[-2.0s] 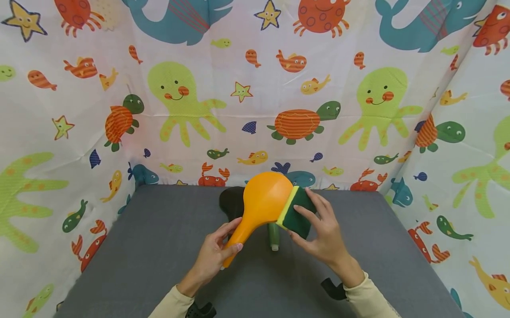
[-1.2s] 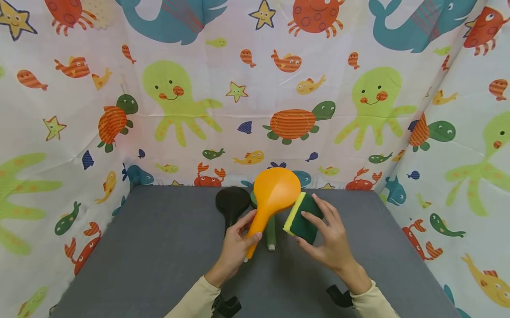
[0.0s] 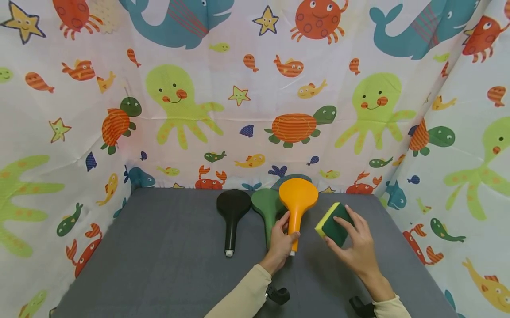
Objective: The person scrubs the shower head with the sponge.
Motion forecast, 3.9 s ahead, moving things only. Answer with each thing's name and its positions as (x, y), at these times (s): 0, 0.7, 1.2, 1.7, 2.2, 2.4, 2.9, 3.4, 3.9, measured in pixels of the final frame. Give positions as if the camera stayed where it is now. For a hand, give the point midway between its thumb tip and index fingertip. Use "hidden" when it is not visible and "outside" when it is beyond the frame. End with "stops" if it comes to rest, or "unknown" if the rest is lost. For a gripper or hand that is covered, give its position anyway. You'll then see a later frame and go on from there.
green and yellow sponge: (334, 224) (338, 225) (338, 224) (336, 223) (334, 222) (332, 220) (320, 219) (316, 219) (311, 220)
left hand: (296, 221) (304, 223) (303, 223) (302, 221) (292, 218) (280, 215) (266, 218) (268, 224) (273, 227)
right hand: (332, 229) (335, 228) (335, 228) (333, 227) (331, 226) (329, 225) (318, 223) (314, 223) (309, 225)

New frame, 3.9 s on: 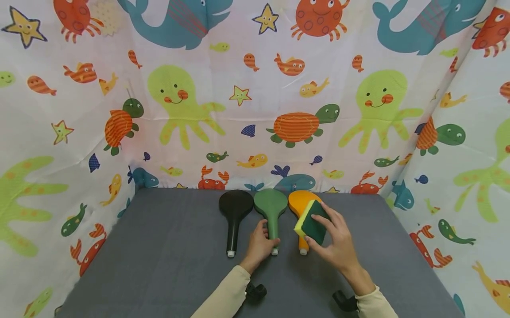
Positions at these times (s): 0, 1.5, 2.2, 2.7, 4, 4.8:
green shower head: (272, 212) (269, 205) (269, 203) (266, 207) (260, 211) (257, 217)
green and yellow sponge: (312, 222) (311, 221) (304, 216) (296, 215) (286, 223) (294, 218)
left hand: (275, 228) (268, 224) (263, 223) (259, 228) (251, 229) (245, 236)
right hand: (310, 226) (309, 225) (300, 219) (292, 218) (282, 230) (290, 223)

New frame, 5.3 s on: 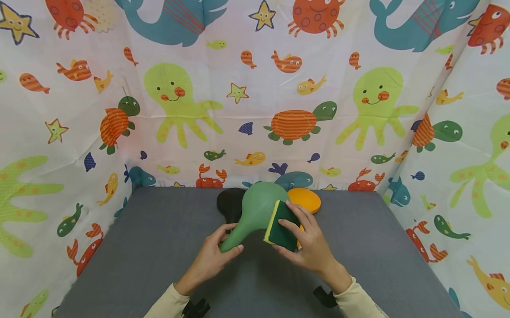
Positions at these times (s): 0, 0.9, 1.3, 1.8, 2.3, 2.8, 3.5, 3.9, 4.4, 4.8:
green shower head: (256, 216) (255, 221) (256, 218) (254, 217) (255, 225) (256, 224) (258, 232) stops
green and yellow sponge: (283, 225) (294, 216) (286, 218) (281, 220) (291, 213) (284, 217) (291, 215) (285, 220) (284, 222) (288, 215)
left hand: (244, 234) (243, 239) (245, 237) (244, 236) (243, 242) (246, 242) (244, 249) stops
right hand: (279, 232) (291, 220) (283, 223) (278, 226) (287, 217) (280, 224) (287, 220) (282, 226) (281, 227) (283, 220)

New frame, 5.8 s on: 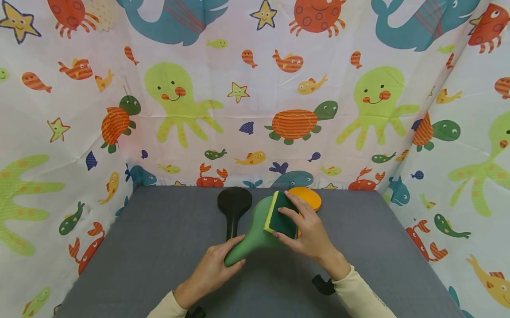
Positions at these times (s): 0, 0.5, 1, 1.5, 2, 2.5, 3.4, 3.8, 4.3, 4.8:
green shower head: (257, 232) (255, 233) (255, 234) (257, 237) (255, 232) (255, 220) (257, 206) (257, 205) stops
green and yellow sponge: (281, 216) (275, 216) (275, 213) (274, 212) (274, 212) (278, 209) (284, 207) (283, 207) (281, 209) (289, 204)
left hand: (247, 247) (249, 246) (249, 246) (251, 247) (251, 241) (251, 235) (251, 226) stops
right hand: (277, 221) (271, 222) (270, 219) (270, 218) (271, 218) (275, 214) (280, 213) (279, 213) (279, 215) (285, 209)

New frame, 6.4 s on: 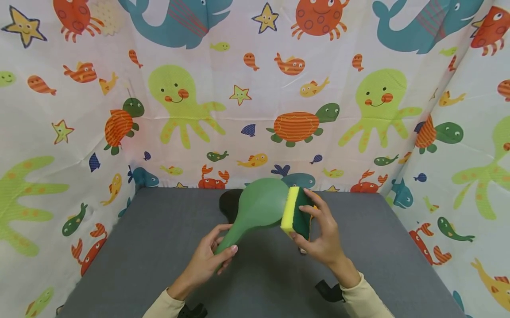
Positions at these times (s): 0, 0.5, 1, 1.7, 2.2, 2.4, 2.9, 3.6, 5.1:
green shower head: (253, 212) (254, 212) (255, 206) (258, 203) (256, 201) stops
green and yellow sponge: (296, 213) (297, 210) (290, 210) (277, 221) (275, 217) (269, 222) (265, 227) (261, 235) (260, 239)
left hand: (238, 236) (241, 236) (246, 225) (249, 223) (248, 220) (247, 219) (247, 217) (246, 214) (250, 218)
right hand: (298, 217) (297, 214) (287, 215) (274, 225) (270, 224) (267, 229) (262, 236) (258, 245) (256, 249)

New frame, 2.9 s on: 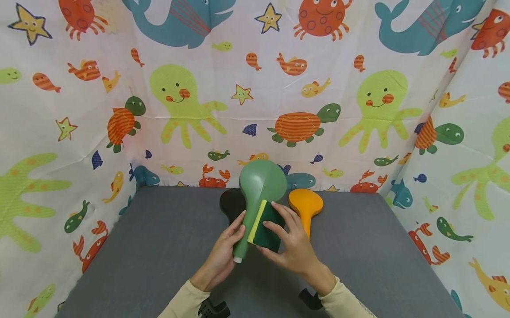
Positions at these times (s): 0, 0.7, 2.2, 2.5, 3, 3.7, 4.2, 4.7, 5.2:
green and yellow sponge: (266, 225) (263, 233) (262, 238) (263, 236) (266, 228) (265, 233) (264, 233) (261, 238) (260, 239)
right hand: (263, 234) (260, 243) (258, 247) (259, 247) (264, 238) (263, 243) (261, 243) (257, 246) (256, 249)

